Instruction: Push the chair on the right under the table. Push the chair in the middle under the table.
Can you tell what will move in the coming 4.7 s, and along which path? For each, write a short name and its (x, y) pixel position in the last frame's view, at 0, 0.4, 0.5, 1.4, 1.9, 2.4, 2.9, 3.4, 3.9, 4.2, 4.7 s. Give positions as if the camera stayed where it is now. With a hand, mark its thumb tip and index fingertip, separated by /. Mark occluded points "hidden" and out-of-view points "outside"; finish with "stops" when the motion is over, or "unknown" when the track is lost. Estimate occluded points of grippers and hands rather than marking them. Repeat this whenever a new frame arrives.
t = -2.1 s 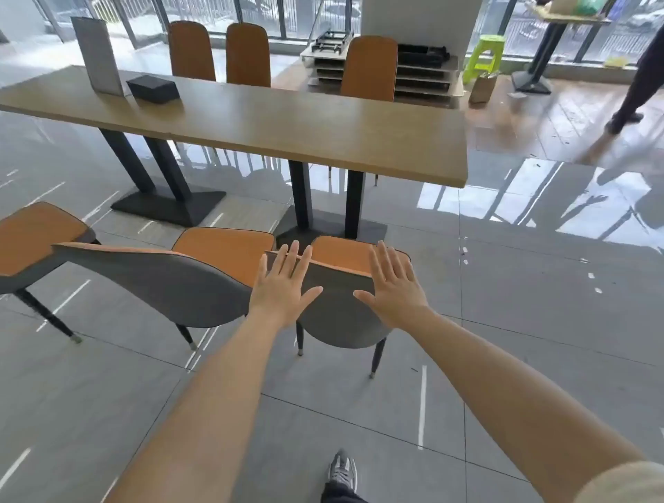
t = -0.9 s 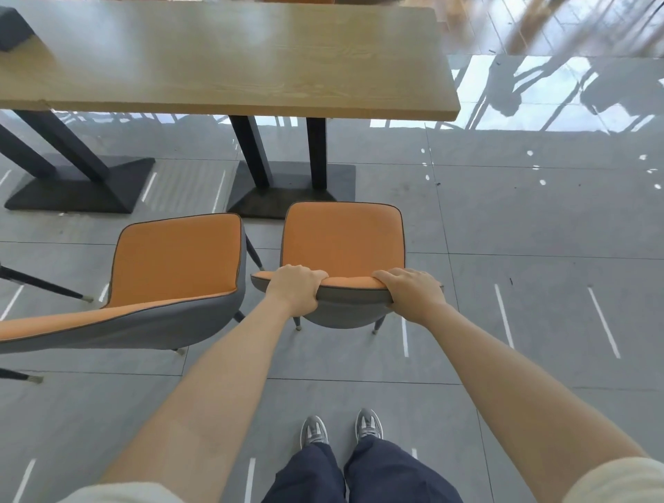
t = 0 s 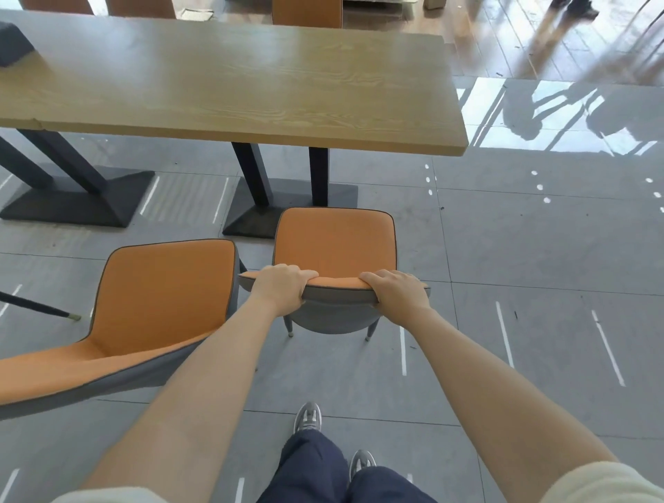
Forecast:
orange and grey chair: (334, 272) (329, 251) (327, 248) (325, 233) (331, 239) stops
orange and grey chair: (140, 327) (140, 327) (140, 327) (140, 327) (140, 327) (140, 327) (138, 325) (148, 316) (163, 287) (178, 256) (187, 229)
left hand: (306, 289)/(316, 276) (306, 262)/(318, 246) (299, 255)/(312, 239) (294, 226)/(304, 211) (264, 234)/(268, 200) (106, 303)/(102, 254) outside outside outside/(15, 311) (36, 273)/(55, 260) (50, 222)/(67, 216)
right hand: (373, 290)/(362, 277) (369, 259)/(358, 249) (363, 253)/(351, 244) (356, 235)/(356, 222) (313, 242)/(338, 205) (158, 311)/(190, 252) (1, 417)/(26, 334) (52, 380)/(45, 379) (72, 324)/(82, 319) (110, 270)/(119, 263) (122, 222)/(128, 220)

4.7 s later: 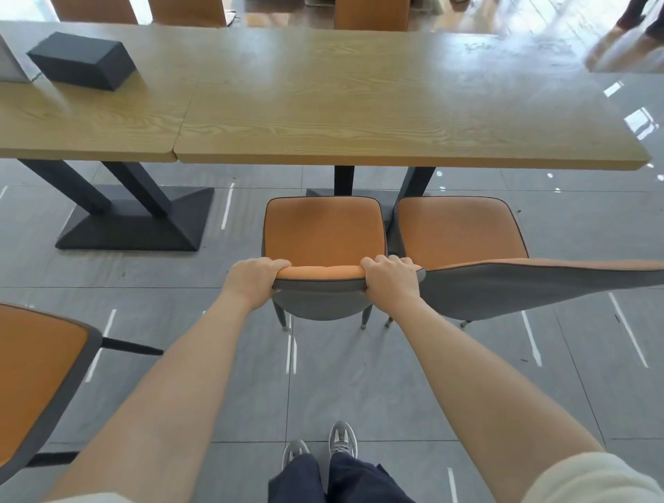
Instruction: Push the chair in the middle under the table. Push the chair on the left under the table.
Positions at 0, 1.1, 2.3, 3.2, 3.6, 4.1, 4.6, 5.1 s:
orange and grey chair: (36, 386) (36, 386) (36, 386) outside outside outside outside outside
left hand: (279, 280)/(288, 270) (176, 291)/(166, 241) outside outside outside outside outside outside
right hand: (370, 276)/(368, 272) (244, 304)/(274, 252) outside outside outside outside outside outside

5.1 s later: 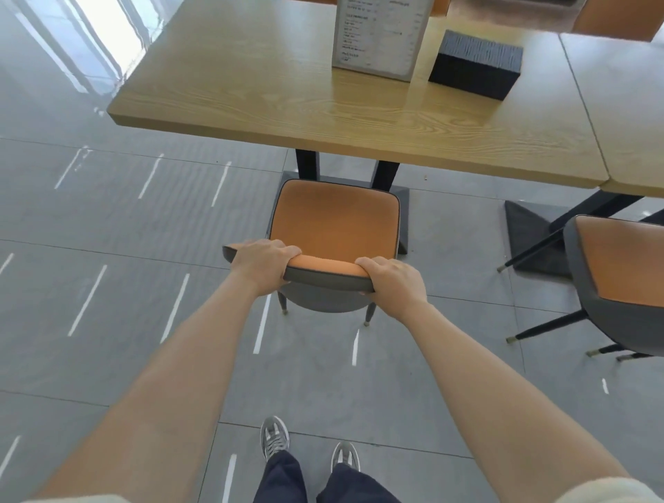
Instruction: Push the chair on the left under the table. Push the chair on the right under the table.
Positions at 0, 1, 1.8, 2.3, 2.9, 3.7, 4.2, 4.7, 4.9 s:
orange and grey chair: (332, 249) (298, 256) stops
left hand: (289, 266)/(299, 254) (134, 212)/(133, 174) outside outside outside outside outside outside outside
right hand: (365, 280)/(356, 264) (192, 208)/(209, 171) outside outside outside outside outside outside outside

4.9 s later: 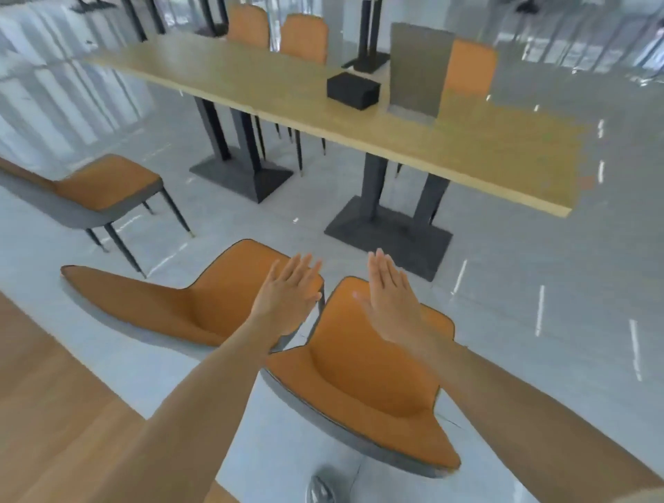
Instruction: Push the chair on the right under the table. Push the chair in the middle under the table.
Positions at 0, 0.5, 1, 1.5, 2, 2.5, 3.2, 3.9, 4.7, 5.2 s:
orange and grey chair: (368, 379) (366, 369) (377, 349) (399, 292) (417, 251) (432, 239) (421, 246) (414, 245) (420, 251) (420, 251)
left hand: (320, 290)/(320, 255) (326, 420)/(335, 366) (335, 375)/(345, 354) (376, 288)/(385, 274) (402, 231)/(412, 219) (442, 224)/(454, 216) (414, 223)/(426, 211) (399, 223)/(409, 200) (312, 239)/(320, 214) (176, 246)/(186, 216)
right hand: (356, 289)/(373, 253) (369, 427)/(403, 384) (404, 412)/(410, 385) (433, 312)/(438, 297) (454, 244)/(458, 235) (501, 235)/(495, 223) (462, 240)/(466, 232) (450, 237)/(463, 213) (354, 264)/(383, 242) (207, 282)/(244, 256)

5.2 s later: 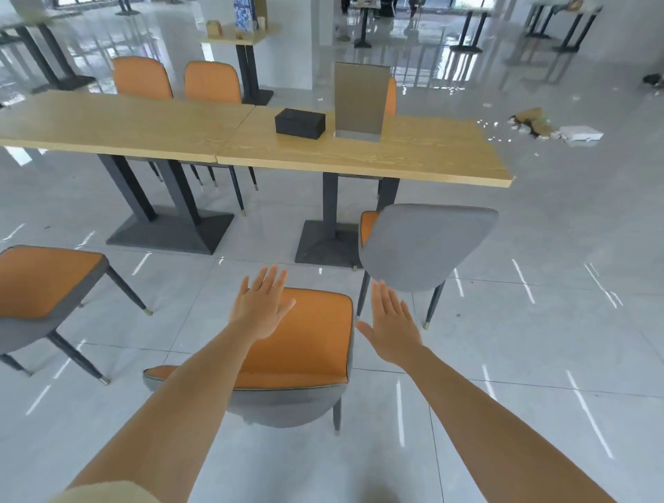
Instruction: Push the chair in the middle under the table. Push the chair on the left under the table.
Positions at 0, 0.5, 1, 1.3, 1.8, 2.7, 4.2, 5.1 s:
orange and grey chair: (285, 358) (287, 356) (290, 348) (293, 323) (299, 285) (309, 244) (297, 237) (297, 237)
left hand: (292, 297)/(283, 266) (218, 394)/(220, 354) (207, 364)/(230, 332) (221, 323)/(238, 297) (246, 259)/(258, 244) (271, 206)/(282, 194) (73, 232)/(65, 209) outside
right hand: (355, 317)/(375, 279) (263, 410)/(287, 357) (286, 370)/(287, 353) (287, 330)/(289, 316) (300, 267)/(300, 254) (317, 210)/(315, 200) (133, 216)/(153, 192) outside

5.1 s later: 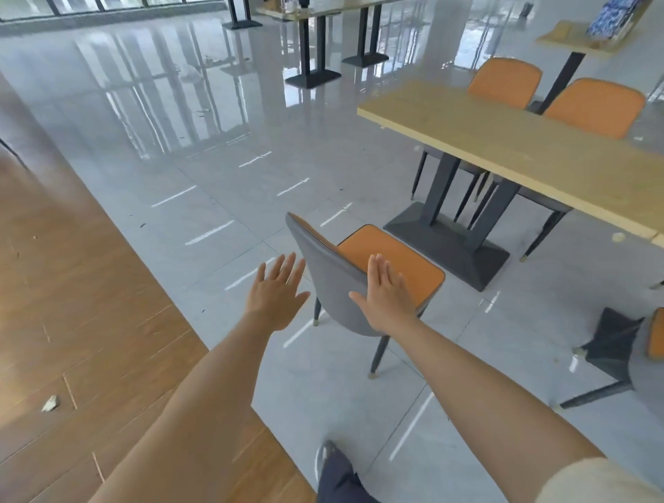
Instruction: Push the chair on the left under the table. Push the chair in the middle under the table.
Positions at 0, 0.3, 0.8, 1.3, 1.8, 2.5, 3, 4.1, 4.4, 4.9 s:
orange and grey chair: (363, 278) (363, 278) (364, 267) (366, 266) (398, 246) (424, 225) stops
left hand: (308, 287)/(301, 253) (303, 256)/(304, 224) (305, 241)/(326, 218) (316, 231)/(329, 231) (365, 210)/(378, 206) (398, 178)/(409, 177) (403, 169)/(416, 171) (446, 160)/(459, 164) (494, 194)/(512, 185) (644, 279)/outside
right hand: (351, 289)/(375, 254) (328, 259)/(350, 230) (336, 269)/(348, 253) (354, 265)/(350, 255) (402, 230)/(398, 221) (435, 192)/(430, 185) (439, 183)/(434, 176) (457, 188)/(484, 186) (506, 210)/(541, 212) outside

